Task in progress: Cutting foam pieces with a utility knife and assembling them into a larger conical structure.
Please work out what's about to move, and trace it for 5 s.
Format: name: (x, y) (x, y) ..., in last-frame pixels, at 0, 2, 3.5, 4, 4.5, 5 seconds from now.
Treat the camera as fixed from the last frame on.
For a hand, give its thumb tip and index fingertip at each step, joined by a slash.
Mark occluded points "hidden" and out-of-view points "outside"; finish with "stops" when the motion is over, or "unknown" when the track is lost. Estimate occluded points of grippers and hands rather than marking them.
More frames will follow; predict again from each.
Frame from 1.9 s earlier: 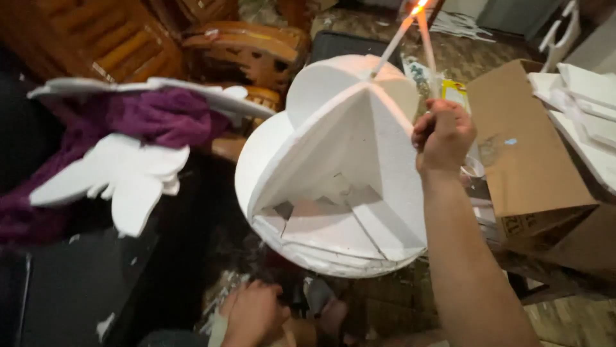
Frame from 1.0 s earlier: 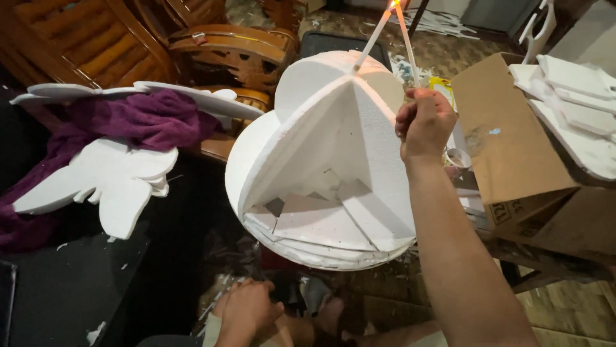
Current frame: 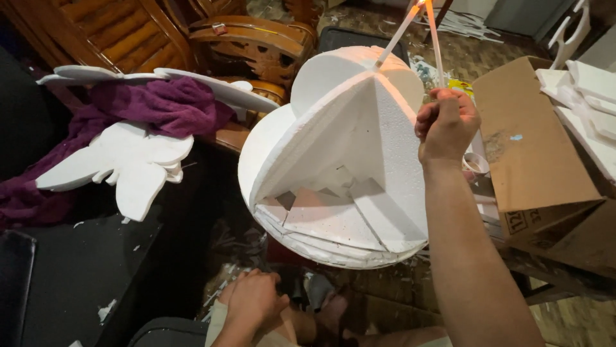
translucent glue stick: (436, 46) (456, 33) (430, 54) (430, 57) (432, 63) (433, 69)
right hand: (447, 94)/(438, 95) (453, 88)/(457, 87) (441, 94)/(426, 94) (445, 90)/(424, 94) (445, 87)/(425, 92) (441, 84)/(425, 87)

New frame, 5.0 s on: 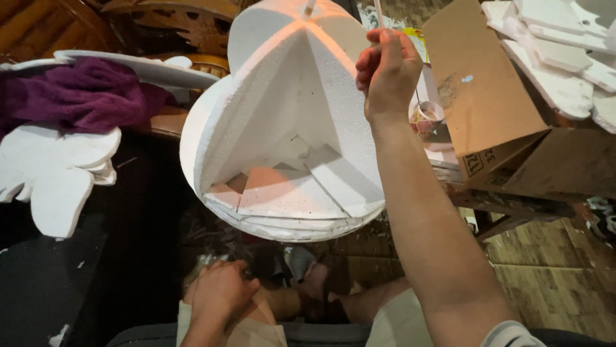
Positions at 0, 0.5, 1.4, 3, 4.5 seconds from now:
translucent glue stick: (379, 13) (378, 16) (448, 180) (439, 216) (435, 203)
left hand: (253, 283)/(241, 273) (251, 283)/(241, 273) (240, 288)/(231, 273) outside unknown
right hand: (390, 32)/(373, 38) (383, 32)/(375, 30) (449, 221)/(442, 213) (437, 245)/(430, 236) (417, 222)/(419, 221)

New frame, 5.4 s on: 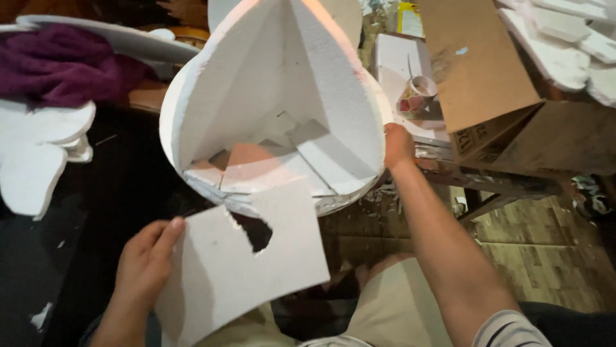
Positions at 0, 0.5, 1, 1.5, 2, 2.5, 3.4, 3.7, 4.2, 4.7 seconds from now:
translucent glue stick: hidden hidden (452, 151) (367, 180) (295, 127) (247, 123) (252, 121) (273, 143) (264, 128) (280, 159)
yellow utility knife: (385, 153) (384, 150) (418, 182) (345, 205) (272, 202) (241, 203) (252, 193) (275, 195) (271, 174) (284, 203)
notched white foam sheet: (241, 265) (246, 235) (237, 207) (229, 184) (238, 186) (233, 190) (234, 184) (221, 183) (219, 168) (197, 151)
left hand: (175, 225)/(182, 234) (189, 210)/(191, 210) (177, 189)/(176, 187) (179, 171)/(175, 159) (217, 161)/(203, 143) (220, 157)/(209, 139) (219, 153)/(205, 139) (191, 152)/(185, 131) (204, 148)/(186, 119) (173, 130)/(148, 106)
right hand: (380, 136)/(380, 136) (381, 132)/(383, 135) (413, 169)/(418, 174) (351, 182)/(355, 176) (298, 172)/(300, 157) (269, 173)/(271, 156) (272, 173)/(273, 154) (291, 183)/(290, 165) (284, 168)/(280, 151) (294, 201)/(296, 189)

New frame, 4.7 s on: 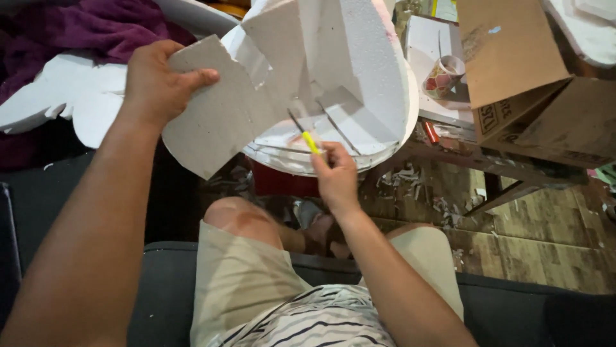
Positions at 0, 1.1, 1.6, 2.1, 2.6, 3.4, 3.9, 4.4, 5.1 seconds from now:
translucent glue stick: (304, 118) (301, 105) (289, 95) (288, 126) (299, 141) (376, 134) (359, 141) (375, 141) (401, 142)
yellow utility knife: (309, 141) (309, 129) (297, 117) (305, 142) (312, 156) (346, 153) (335, 162) (352, 163) (372, 163)
notched white foam sheet: (231, 101) (237, 132) (239, 133) (233, 135) (229, 127) hidden hidden hidden hidden
small wedge-shaped foam piece: hidden hidden hidden hidden (285, 79) (278, 98) (278, 98) (304, 111) (305, 153)
left hand: (212, 80)/(192, 57) (233, 105)/(210, 95) (236, 109)/(212, 96) (229, 110)/(206, 102) (216, 102)/(195, 90) unknown
right hand: (314, 158)/(316, 148) (318, 148)/(315, 134) (306, 136)/(302, 123) (308, 155)/(306, 146) (323, 171)/(322, 160) (351, 169)/(360, 164) (344, 174)/(350, 170) (362, 174)/(366, 171) (381, 177)/(385, 172)

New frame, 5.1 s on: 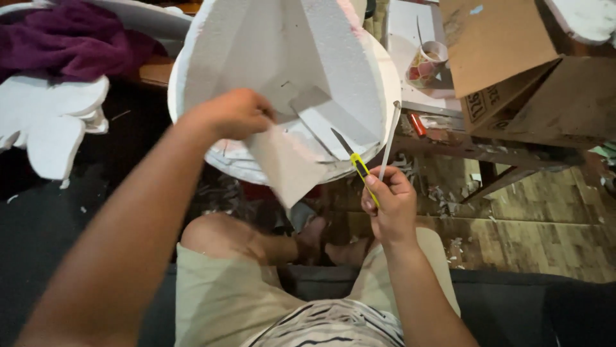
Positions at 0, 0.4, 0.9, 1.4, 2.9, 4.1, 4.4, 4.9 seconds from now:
translucent glue stick: (389, 143) (386, 149) (367, 147) (380, 151) (350, 154) (345, 154) (341, 155) (318, 141)
yellow utility knife: (360, 167) (357, 168) (341, 168) (348, 170) (319, 180) (321, 181) (319, 180) (299, 169)
small wedge-shaped foam piece: (287, 162) (250, 83) (210, 123) (272, 127) (229, 122) (221, 119) (226, 122) (231, 124)
left hand: (254, 126)/(267, 125) (218, 42)/(209, 24) (217, 55)/(227, 33) (280, 94)/(294, 84) (253, 157)/(211, 138) (236, 149)/(211, 151) (216, 145)/(197, 148) (204, 132)/(181, 139)
right hand: (370, 181)/(374, 175) (370, 183)/(373, 176) (355, 182)/(357, 176) (363, 185)/(368, 180) (331, 190)/(338, 189) (333, 190)/(338, 186) (332, 191)/(336, 186) (312, 177)/(316, 171)

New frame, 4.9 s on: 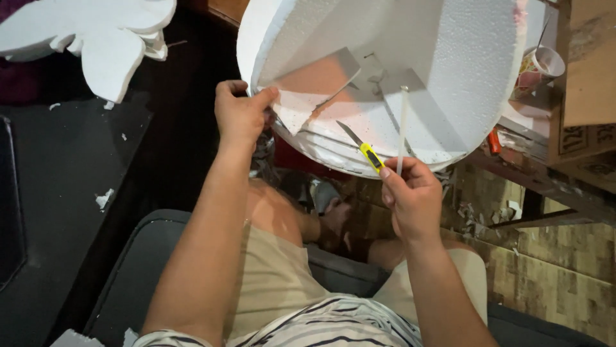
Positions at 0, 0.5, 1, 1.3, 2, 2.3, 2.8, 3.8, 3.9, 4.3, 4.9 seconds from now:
translucent glue stick: (402, 133) (373, 126) (321, 140) (292, 118) (298, 101) (286, 92) (301, 102) (316, 122) (314, 125) (319, 121) (319, 143)
yellow utility knife: (371, 156) (354, 167) (315, 173) (296, 158) (298, 141) (286, 135) (302, 129) (332, 159) (331, 165) (326, 165) (316, 180)
small wedge-shaped foam piece: (310, 87) (314, 87) (184, 77) (180, 80) (195, 83) (204, 88) (204, 85) (266, 60) (281, 54) (325, 47) (329, 48)
left hand: (275, 86)/(245, 87) (272, 83)/(249, 85) (162, 105)/(170, 110) (152, 101)/(158, 114) (159, 113)/(163, 120) (169, 114)/(174, 119) (170, 115)/(173, 126) (217, 81)/(222, 78) (228, 73)/(235, 65) (264, 50)/(266, 48) (277, 46)/(275, 49)
right hand: (383, 169)/(388, 163) (370, 163)/(372, 157) (344, 141)/(335, 139) (316, 132)/(313, 131) (314, 116)/(316, 108) (301, 105)/(302, 92) (326, 106)/(325, 112) (350, 138)/(345, 130) (343, 142)/(342, 134) (343, 130)/(350, 137) (338, 150)/(334, 174)

